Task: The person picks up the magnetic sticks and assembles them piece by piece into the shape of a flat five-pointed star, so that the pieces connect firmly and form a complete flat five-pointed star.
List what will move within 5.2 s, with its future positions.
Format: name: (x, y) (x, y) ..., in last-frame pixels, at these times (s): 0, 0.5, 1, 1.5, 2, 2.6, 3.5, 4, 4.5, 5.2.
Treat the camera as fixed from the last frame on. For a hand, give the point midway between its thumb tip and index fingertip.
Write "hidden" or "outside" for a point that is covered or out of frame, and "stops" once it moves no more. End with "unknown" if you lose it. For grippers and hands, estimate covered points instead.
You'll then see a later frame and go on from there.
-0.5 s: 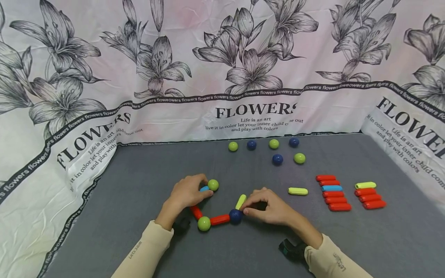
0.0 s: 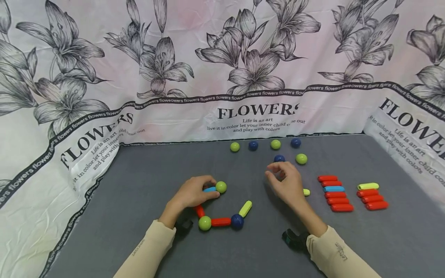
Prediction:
dark blue magnetic ball: (280, 159) (269, 168) (250, 180) (262, 173) (263, 174) (263, 174) (260, 178) (259, 181) (246, 193) (233, 181)
yellow-green magnetic stick: (305, 192) (305, 192) (305, 192) (305, 192) (288, 191) (269, 189) (237, 195) (235, 193) (230, 193) (220, 182)
left hand: (222, 190) (227, 191) (230, 190) (229, 190) (229, 190) (229, 190) (229, 190) (232, 189) (231, 194) (221, 185)
right hand: (269, 171) (267, 166) (249, 179) (260, 170) (281, 176) (267, 190) (250, 176) (256, 181) (243, 195) (241, 192)

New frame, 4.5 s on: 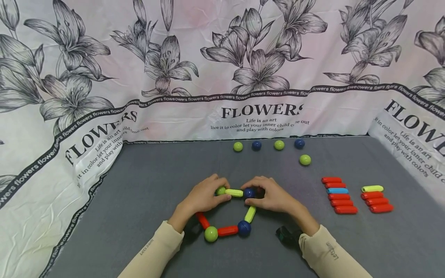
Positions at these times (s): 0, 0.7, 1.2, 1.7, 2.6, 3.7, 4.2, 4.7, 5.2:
magnetic stick and ball assembly: (224, 212) (221, 207) (223, 206) (231, 204) (238, 205) stops
dark blue magnetic ball: (249, 193) (236, 180) (239, 183) (238, 178) (239, 176) (235, 176) stops
yellow-green magnetic stick: (234, 192) (224, 182) (226, 187) (228, 184) (230, 185) (227, 186) stops
left hand: (234, 194) (224, 185) (226, 188) (228, 190) (229, 195) (227, 195) (227, 196) (226, 197) (225, 200)
right hand: (246, 195) (244, 192) (245, 188) (249, 179) (249, 192) stops

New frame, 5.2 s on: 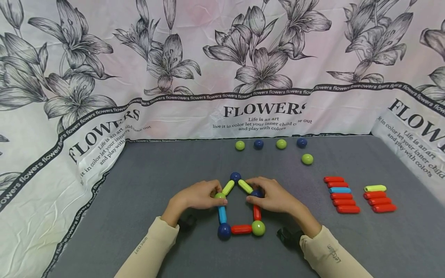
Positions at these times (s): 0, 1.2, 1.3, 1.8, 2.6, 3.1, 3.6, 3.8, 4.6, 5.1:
magnetic stick and ball assembly: (239, 206) (240, 204) (241, 204) (239, 203) (239, 203) (239, 203) (237, 202) (236, 202) (229, 195) (230, 195)
dark blue magnetic ball: (236, 178) (238, 176) (239, 176) (238, 175) (238, 174) (238, 174) (236, 173) (235, 173) (232, 167) (232, 168)
yellow-green magnetic stick: (228, 187) (231, 185) (230, 185) (230, 184) (230, 184) (229, 183) (228, 183) (227, 182) (222, 176) (223, 176)
red magnetic stick: (334, 179) (334, 179) (334, 179) (334, 179) (334, 179) (334, 179) (333, 181) (329, 179) (271, 201) (259, 212)
left hand: (227, 199) (228, 196) (228, 195) (228, 194) (228, 193) (227, 193) (226, 192) (225, 192) (221, 180) (248, 212)
right hand: (249, 190) (255, 189) (255, 188) (255, 188) (261, 182) (282, 174) (327, 176) (327, 178) (269, 202) (256, 214)

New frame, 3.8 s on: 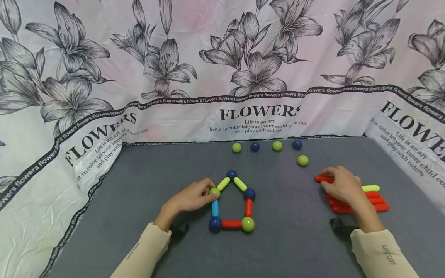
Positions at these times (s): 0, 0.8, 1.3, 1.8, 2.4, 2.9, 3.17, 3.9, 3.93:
magnetic stick and ball assembly: (232, 203) (225, 196) (226, 196) (226, 196) (222, 195) stops
dark blue magnetic ball: (232, 175) (228, 169) (228, 170) (227, 169) (223, 168) stops
yellow-green magnetic stick: (223, 184) (219, 178) (219, 178) (219, 178) (215, 177) stops
red magnetic stick: (324, 179) (267, 202) (255, 213) (255, 212) (250, 211) stops
left hand: (221, 193) (218, 182) (244, 213) (241, 218) (237, 216) stops
right hand: (322, 178) (265, 203) (253, 215) (253, 215) (269, 195) (300, 179) (315, 179) (331, 183) (331, 183)

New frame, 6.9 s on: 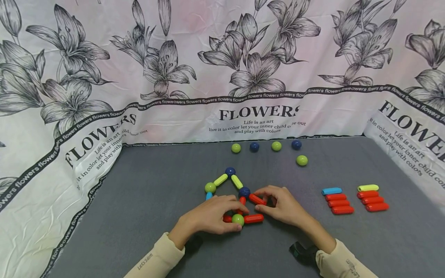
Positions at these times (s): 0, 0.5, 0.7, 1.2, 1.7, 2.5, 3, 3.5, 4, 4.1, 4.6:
magnetic stick and ball assembly: (227, 197) (227, 197) (226, 197) (225, 196) (222, 194) (218, 193) stops
dark blue magnetic ball: (230, 171) (230, 171) (229, 171) (228, 171) (223, 170) (221, 168) stops
yellow-green magnetic stick: (220, 180) (220, 180) (220, 180) (218, 179) (214, 179) (212, 176) stops
red magnetic stick: (254, 219) (254, 218) (253, 218) (252, 217) (250, 214) (243, 213) stops
red magnetic stick: (258, 200) (258, 198) (258, 198) (256, 198) (253, 195) (248, 195) stops
green magnetic ball: (302, 161) (302, 161) (302, 161) (302, 161) (302, 161) (302, 161) (302, 161) (302, 160) (285, 170) (281, 173) (264, 194)
left hand: (249, 220) (249, 219) (249, 220) (248, 219) (245, 216) (241, 217) stops
right hand: (257, 201) (257, 200) (257, 200) (257, 199) (260, 196) (265, 192) (280, 177) (303, 158) (284, 167) (280, 171) (264, 194)

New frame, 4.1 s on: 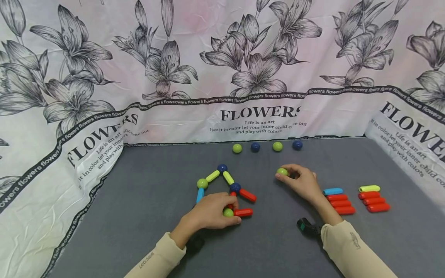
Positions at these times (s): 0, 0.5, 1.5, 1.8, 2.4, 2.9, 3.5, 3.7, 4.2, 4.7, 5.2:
dark blue magnetic ball: (222, 168) (222, 168) (221, 167) (221, 167) (222, 168) (230, 166) (237, 167) (237, 167) (244, 169) stops
yellow-green magnetic stick: (213, 176) (212, 176) (212, 175) (212, 175) (212, 175) (220, 171) (225, 168) (225, 168) (232, 168) stops
red magnetic stick: (243, 212) (242, 211) (242, 210) (242, 210) (242, 209) (241, 210) (229, 213) (227, 214) stops
red magnetic stick: (248, 195) (247, 194) (247, 194) (246, 195) (245, 196) (247, 198) (239, 202) (237, 203) stops
green magnetic ball: (282, 173) (265, 195) (259, 202) (258, 204) (256, 206) (255, 209) (242, 218) (239, 219) (236, 221) stops
left hand: (241, 216) (241, 215) (241, 213) (241, 213) (241, 213) (242, 207) (234, 195) stops
right hand: (281, 172) (265, 195) (258, 202) (257, 205) (255, 207) (257, 206) (249, 214) (249, 213) (279, 186) (309, 181) (327, 187)

